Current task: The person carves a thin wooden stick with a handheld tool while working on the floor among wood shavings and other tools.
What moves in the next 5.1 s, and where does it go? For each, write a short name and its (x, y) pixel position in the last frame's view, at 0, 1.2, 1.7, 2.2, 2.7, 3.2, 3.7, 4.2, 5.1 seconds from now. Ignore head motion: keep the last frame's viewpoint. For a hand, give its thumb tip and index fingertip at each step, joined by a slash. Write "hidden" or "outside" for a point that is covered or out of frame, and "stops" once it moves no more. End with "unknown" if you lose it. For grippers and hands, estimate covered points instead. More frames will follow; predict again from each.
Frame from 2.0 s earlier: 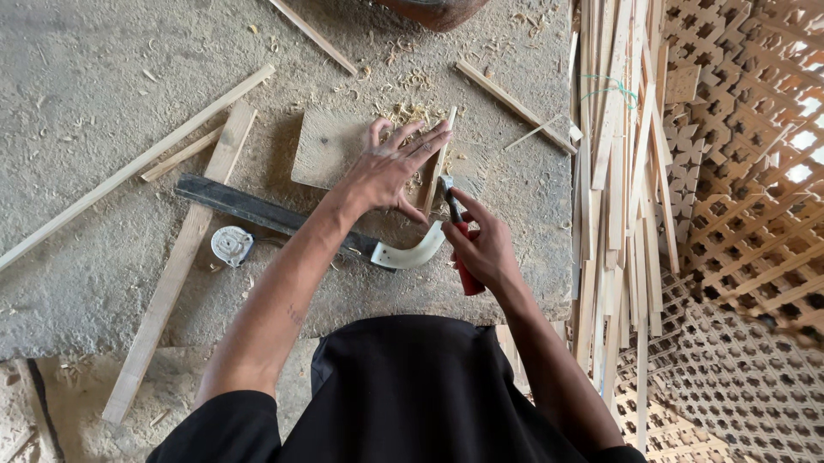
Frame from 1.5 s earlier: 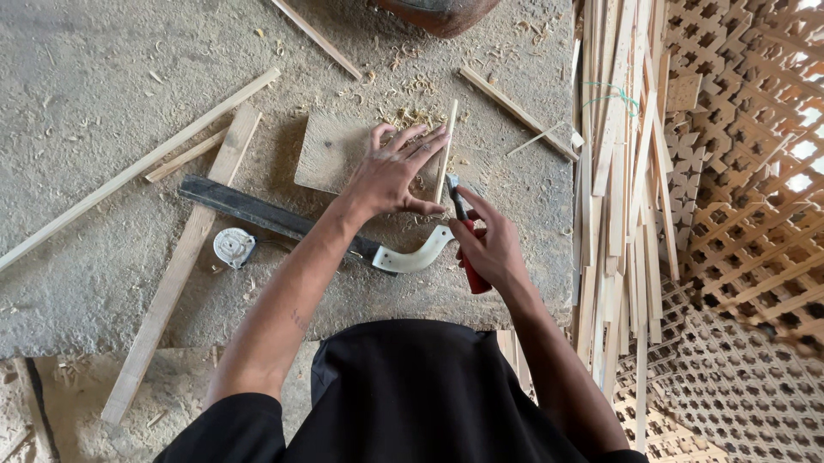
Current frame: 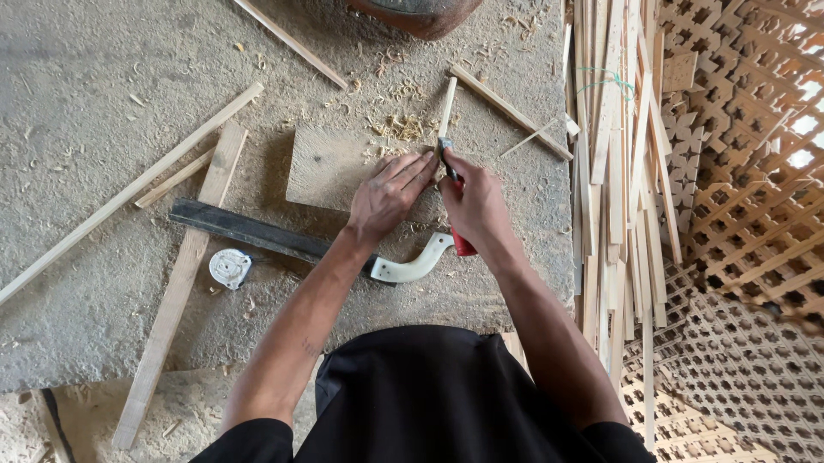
short thin pale wooden stick: (444, 125) (438, 117) (438, 113) (434, 128) (437, 146) (456, 136) (455, 130) (445, 170) (435, 142)
red-handled chisel: (455, 195) (452, 189) (450, 183) (470, 217) (473, 228) (476, 231) (476, 228) (474, 229) (459, 226)
left hand: (421, 181)/(435, 163) (419, 177)/(427, 168) (424, 177)/(429, 166) (423, 176)/(429, 166) (436, 176)/(428, 178) (449, 164)/(447, 173) (455, 156)/(449, 165) (441, 184)/(452, 184) (439, 175)/(440, 180)
right hand: (447, 184)/(445, 157) (442, 179)/(440, 150) (437, 172)/(436, 145) (456, 208)/(466, 171) (460, 222)/(468, 187) (462, 226)/(468, 190) (464, 222)/(468, 184) (464, 223)/(467, 186) (453, 209)/(450, 186)

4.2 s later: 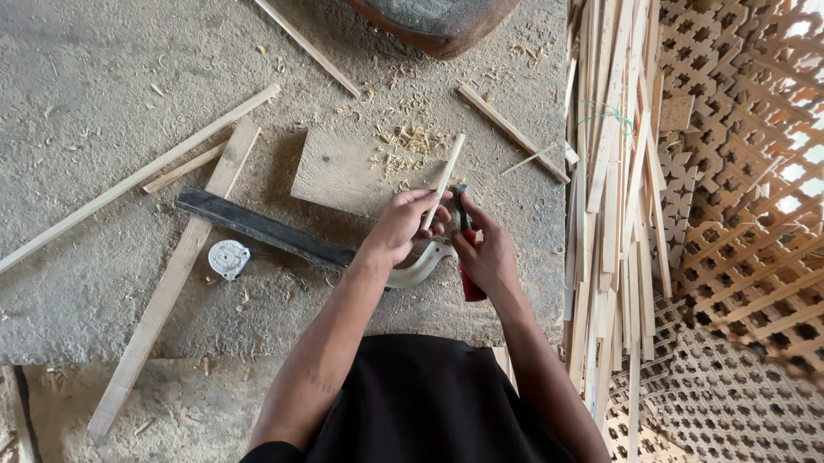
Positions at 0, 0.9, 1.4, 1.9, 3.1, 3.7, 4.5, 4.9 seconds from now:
short thin pale wooden stick: (444, 181) (437, 154) (433, 154) (434, 154) (434, 158) (436, 153) (435, 161) (430, 159)
red-handled chisel: (467, 240) (453, 235) (447, 233) (447, 226) (447, 234) (450, 237) (445, 233) (444, 231)
left hand: (439, 195)/(450, 195) (438, 185)/(439, 190) (434, 185)/(434, 194) (437, 180)/(439, 205) (422, 172)/(433, 196) (431, 178)/(447, 193) (432, 184)/(439, 212) (427, 178)/(439, 208)
right hand: (458, 234)/(464, 199) (448, 218)/(447, 197) (441, 222)/(439, 195) (439, 214)/(436, 185) (439, 226)/(435, 197) (443, 226)/(436, 199) (435, 221)/(435, 195) (434, 220)/(434, 194)

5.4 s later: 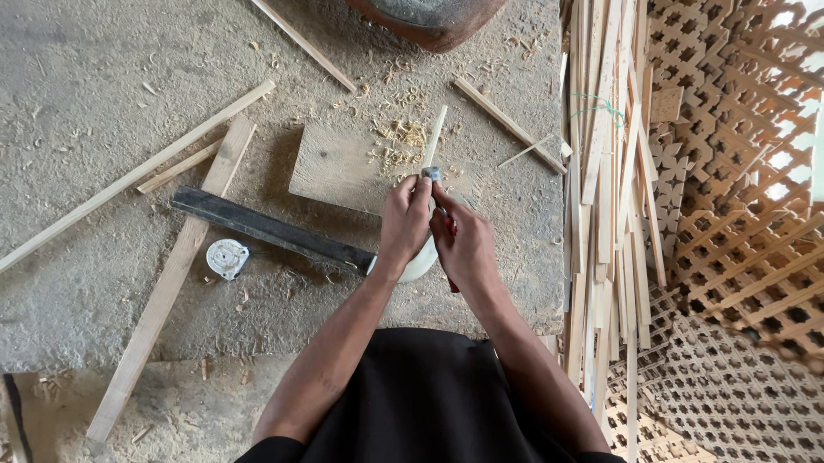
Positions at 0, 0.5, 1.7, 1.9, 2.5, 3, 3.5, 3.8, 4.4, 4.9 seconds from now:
left hand: (428, 181)/(438, 195) (425, 175)/(435, 200) (431, 178)/(424, 222) (429, 175)/(423, 220) (427, 178)/(429, 203) (426, 179)/(428, 212) (426, 181)/(432, 223) (423, 178)/(434, 206) (424, 180)/(430, 210) (429, 171)/(440, 205)

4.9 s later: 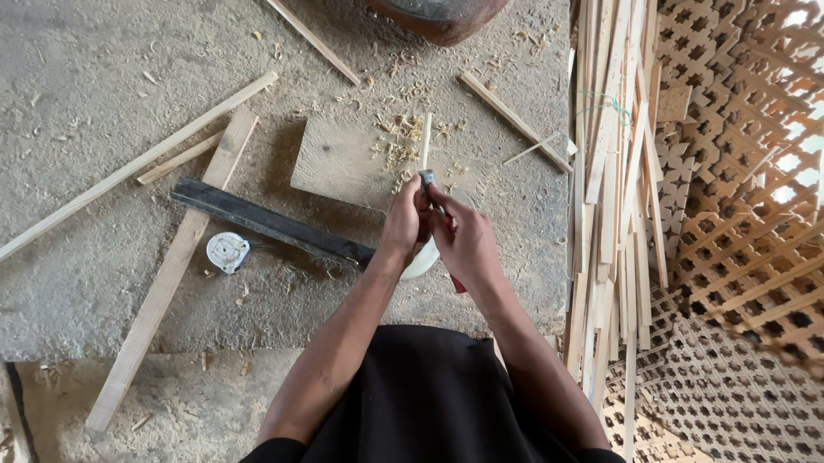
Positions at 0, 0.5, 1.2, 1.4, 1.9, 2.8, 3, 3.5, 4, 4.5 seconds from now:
left hand: (432, 168)/(442, 203) (426, 177)/(422, 207) (421, 172)/(415, 212) (427, 183)/(430, 227) (425, 172)/(431, 199) (426, 175)/(422, 215) (426, 176)/(418, 218) (418, 176)/(422, 209) (426, 183)/(425, 215) (428, 177)/(421, 224)

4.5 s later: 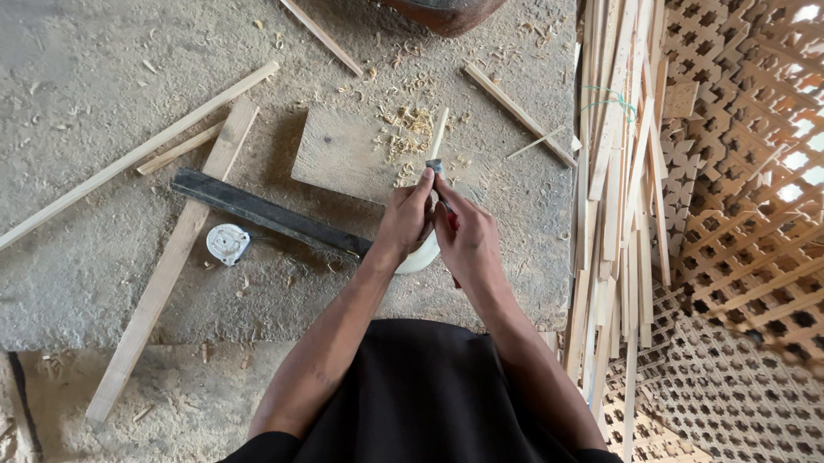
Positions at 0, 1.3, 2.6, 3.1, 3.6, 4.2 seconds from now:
short thin pale wooden stick: (435, 152) (428, 152) (452, 170) (459, 175) (449, 160) (438, 159)
red-handled chisel: (448, 223) (447, 221) (475, 252) (486, 244) (484, 236) (469, 227)
left hand: (432, 170)/(425, 217) (427, 166)/(421, 208) (460, 193)/(457, 232) (464, 191)/(464, 238) (454, 184)/(467, 211) (446, 179)/(446, 220)
right hand: (440, 212)/(435, 182) (437, 208)/(429, 181) (462, 241)/(455, 212) (476, 233)/(466, 204) (470, 225)/(461, 199) (455, 216)/(443, 187)

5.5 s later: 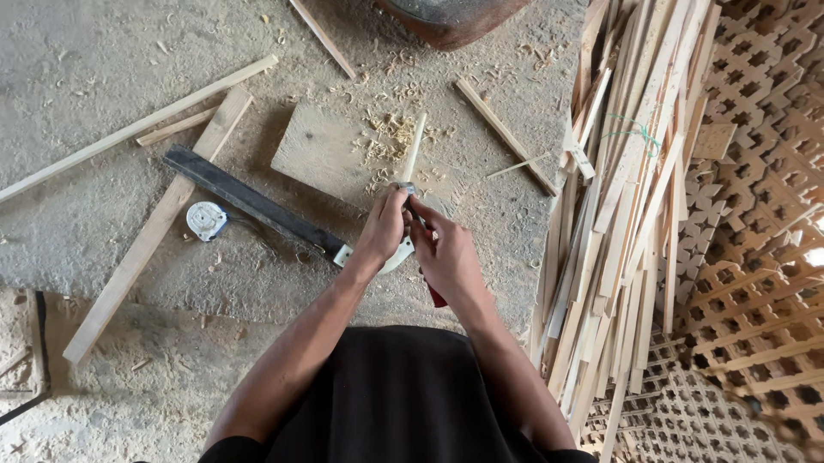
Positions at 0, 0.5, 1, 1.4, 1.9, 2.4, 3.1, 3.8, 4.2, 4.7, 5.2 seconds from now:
red-handled chisel: (426, 242) (430, 231) (431, 243) (425, 240) (427, 236) (426, 238) (422, 236) (419, 225) (421, 229) stops
left hand: (407, 188)/(409, 205) (411, 194)/(426, 218) (404, 185)/(420, 199) (410, 188)/(413, 206) (414, 189)/(416, 211) (406, 176)/(413, 201) (407, 178)/(412, 204) (406, 171)/(405, 199) (412, 175)/(407, 204) stops
right hand: (415, 229)/(412, 205) (424, 220)/(421, 194) (417, 230)/(412, 205) (415, 224)/(410, 200) (416, 223)/(411, 197) (415, 224)/(409, 202) (413, 223)/(406, 198) (410, 210)/(404, 184) (411, 214)/(404, 188) stops

